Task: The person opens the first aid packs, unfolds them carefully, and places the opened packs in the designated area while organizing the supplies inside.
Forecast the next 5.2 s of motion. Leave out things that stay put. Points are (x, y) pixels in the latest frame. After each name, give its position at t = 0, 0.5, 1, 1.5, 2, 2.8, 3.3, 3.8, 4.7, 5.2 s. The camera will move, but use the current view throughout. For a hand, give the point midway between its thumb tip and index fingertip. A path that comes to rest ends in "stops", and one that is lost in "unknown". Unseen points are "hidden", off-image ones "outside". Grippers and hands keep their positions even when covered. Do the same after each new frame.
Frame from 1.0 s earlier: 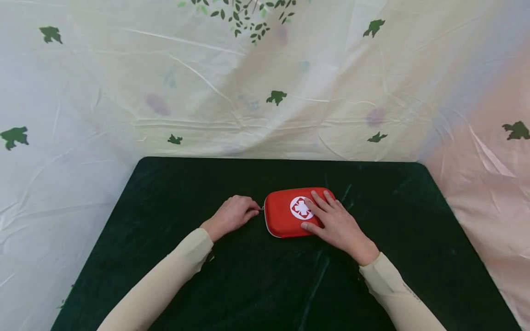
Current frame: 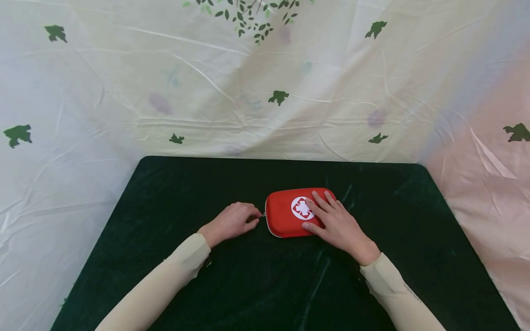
left hand: (261, 220) (261, 222) (263, 226) (263, 232) (265, 236) (270, 243) (276, 246) (278, 246) (277, 206) (280, 198)

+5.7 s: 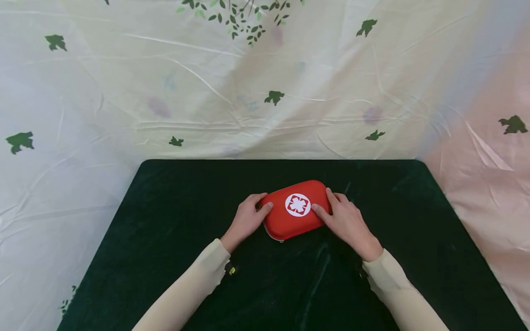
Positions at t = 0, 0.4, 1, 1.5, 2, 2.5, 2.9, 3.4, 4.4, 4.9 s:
red zippered first aid case: (296, 210) (290, 210) (283, 212) (279, 212) (278, 212) (278, 213) (278, 213) (279, 211) (280, 210) (284, 210)
left hand: (270, 198) (263, 208) (260, 221) (258, 228) (259, 232) (254, 218) (257, 212) (256, 207) (266, 195) (273, 193)
right hand: (321, 198) (310, 192) (299, 187) (289, 186) (284, 186) (286, 187) (291, 194) (294, 203) (282, 214) (286, 212)

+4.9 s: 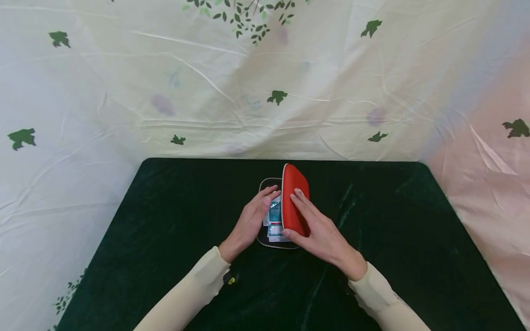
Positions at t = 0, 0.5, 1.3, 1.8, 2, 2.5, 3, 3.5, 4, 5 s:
red zippered first aid case: (287, 211) (287, 211) (300, 210) (305, 211) stops
left hand: (276, 193) (269, 197) (267, 205) (267, 211) (267, 213) (266, 216) (266, 214) (265, 212) (267, 215) (278, 222)
right hand: (288, 213) (302, 211) (336, 208) (348, 208) (348, 208) (347, 208) (343, 208) (323, 208) (300, 212) (289, 212)

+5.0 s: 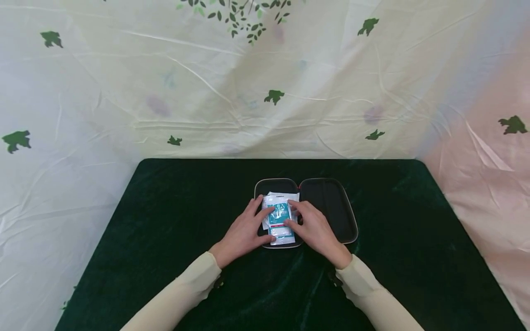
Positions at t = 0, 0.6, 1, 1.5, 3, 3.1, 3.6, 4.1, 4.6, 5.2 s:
teal and white packet: (282, 222) (285, 222) (292, 219) (311, 212) (342, 193) (343, 194) (341, 197) (335, 199) (328, 200) (324, 200)
right hand: (287, 212) (291, 207) (299, 207) (319, 203) (350, 184) (351, 184) (348, 188) (341, 188) (335, 189) (333, 190)

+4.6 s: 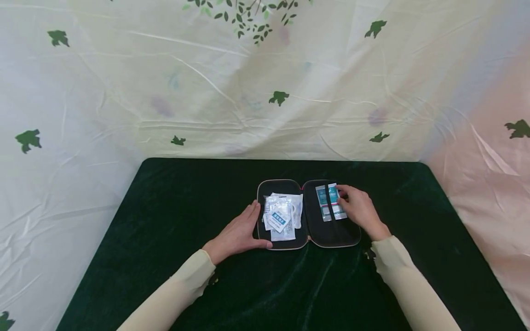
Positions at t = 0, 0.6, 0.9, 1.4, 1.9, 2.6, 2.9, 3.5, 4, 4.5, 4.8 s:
teal and white packet: (331, 202) (325, 203) (324, 204) (319, 205) (315, 206) (317, 199) stops
right hand: (338, 192) (336, 193) (336, 194) (333, 195) (332, 194) (330, 192) (321, 193) (298, 202) (291, 202) (292, 196) (296, 193)

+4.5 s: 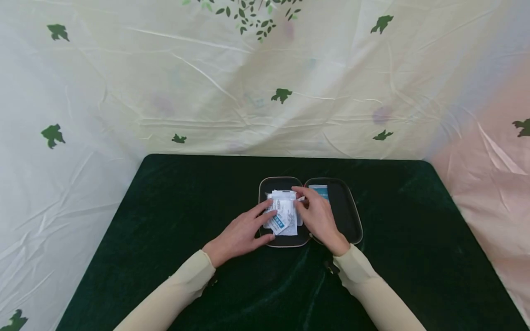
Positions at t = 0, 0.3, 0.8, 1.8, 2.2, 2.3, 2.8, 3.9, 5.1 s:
white printed packet: (285, 212) (289, 211) (299, 205) (327, 197) (341, 193) (344, 193) (352, 191) (349, 195) (339, 203)
right hand: (294, 195) (298, 192) (311, 187) (344, 179) (358, 177) (361, 176) (369, 175) (363, 178) (348, 187)

